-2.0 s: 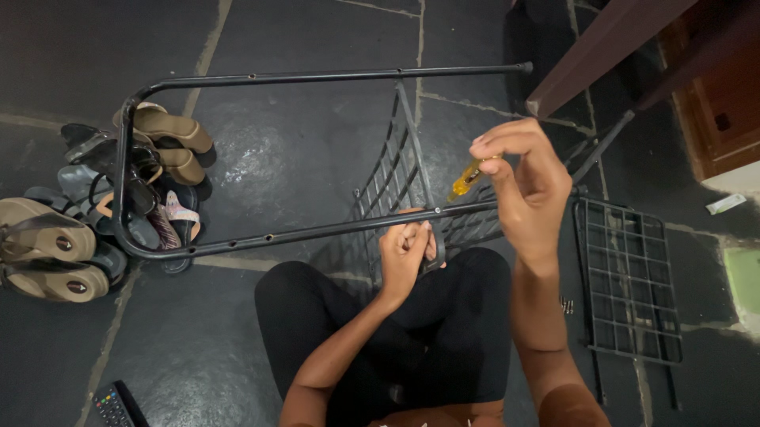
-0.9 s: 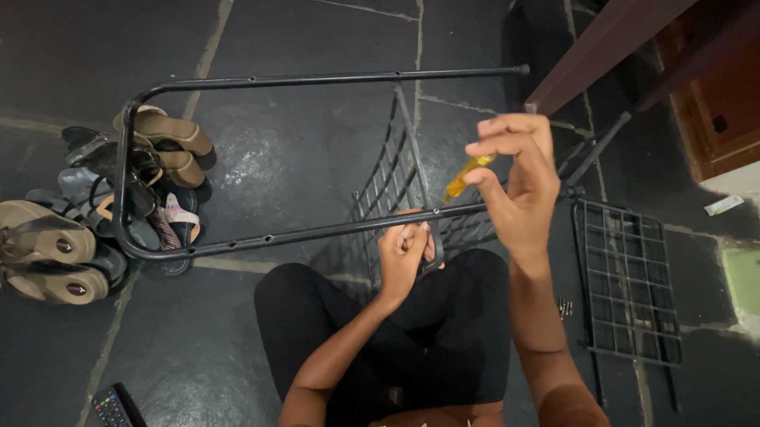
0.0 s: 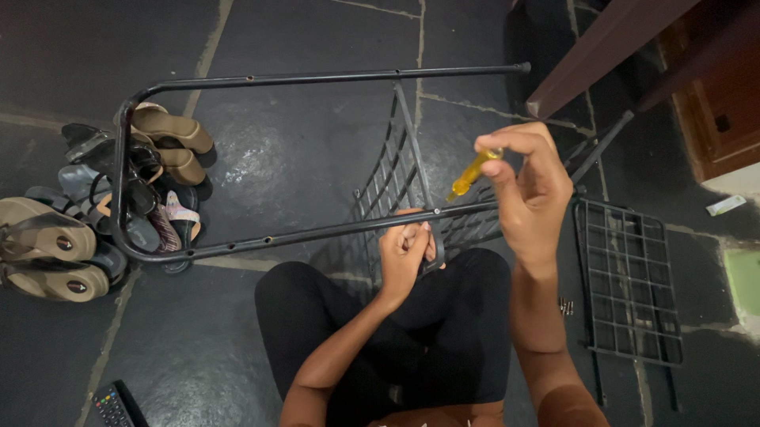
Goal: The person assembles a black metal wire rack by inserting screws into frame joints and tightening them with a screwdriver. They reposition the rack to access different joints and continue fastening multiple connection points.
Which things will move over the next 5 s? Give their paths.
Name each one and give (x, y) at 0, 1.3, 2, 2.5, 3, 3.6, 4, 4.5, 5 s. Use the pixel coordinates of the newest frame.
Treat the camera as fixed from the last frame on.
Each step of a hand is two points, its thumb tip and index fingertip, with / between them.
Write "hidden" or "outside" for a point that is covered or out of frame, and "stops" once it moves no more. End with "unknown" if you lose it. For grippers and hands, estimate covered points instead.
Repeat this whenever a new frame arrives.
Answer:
right hand: (482, 161)/(483, 144) (474, 158)/(495, 150) (461, 160)/(467, 150) (467, 156)/(475, 141) (471, 155)/(473, 138) (474, 157)/(476, 142) (462, 161)/(478, 147) (481, 159)/(478, 140) (496, 150)/(486, 138)

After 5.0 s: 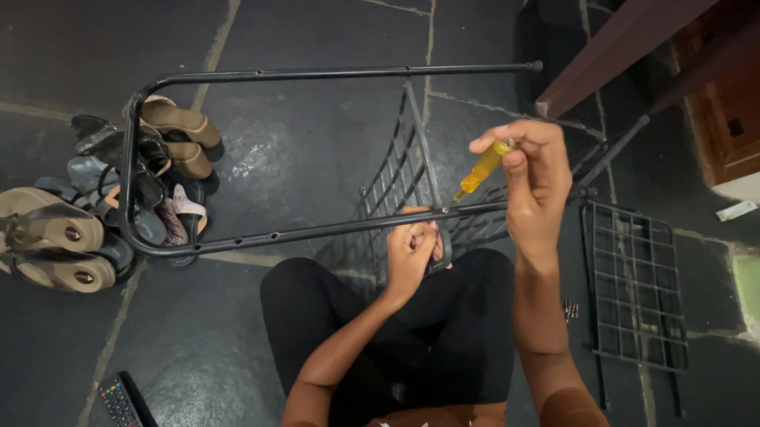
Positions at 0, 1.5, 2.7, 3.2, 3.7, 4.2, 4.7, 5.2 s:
right hand: (507, 150)/(497, 138) (496, 157)/(496, 142) (488, 164)/(497, 155) (497, 160)/(512, 150) (490, 162)/(505, 150) (483, 167)/(488, 149) (494, 163)/(498, 151) (483, 166)/(515, 151)

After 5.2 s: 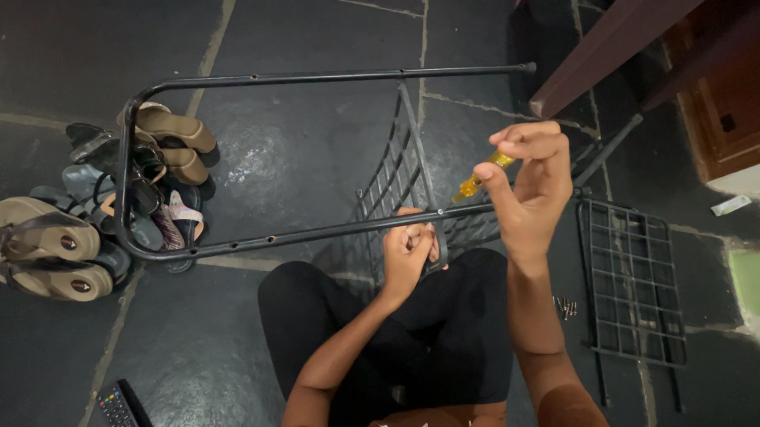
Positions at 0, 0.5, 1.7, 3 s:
yellow-handled screwdriver: (473, 184) (472, 178) (527, 206) (512, 247)
left hand: (431, 226)/(429, 221) (430, 229)/(426, 221) (428, 224)/(423, 229) (416, 230)/(417, 224)
right hand: (474, 165)/(504, 149) (497, 158)/(498, 144) (572, 184)/(577, 172) (502, 226)/(515, 213)

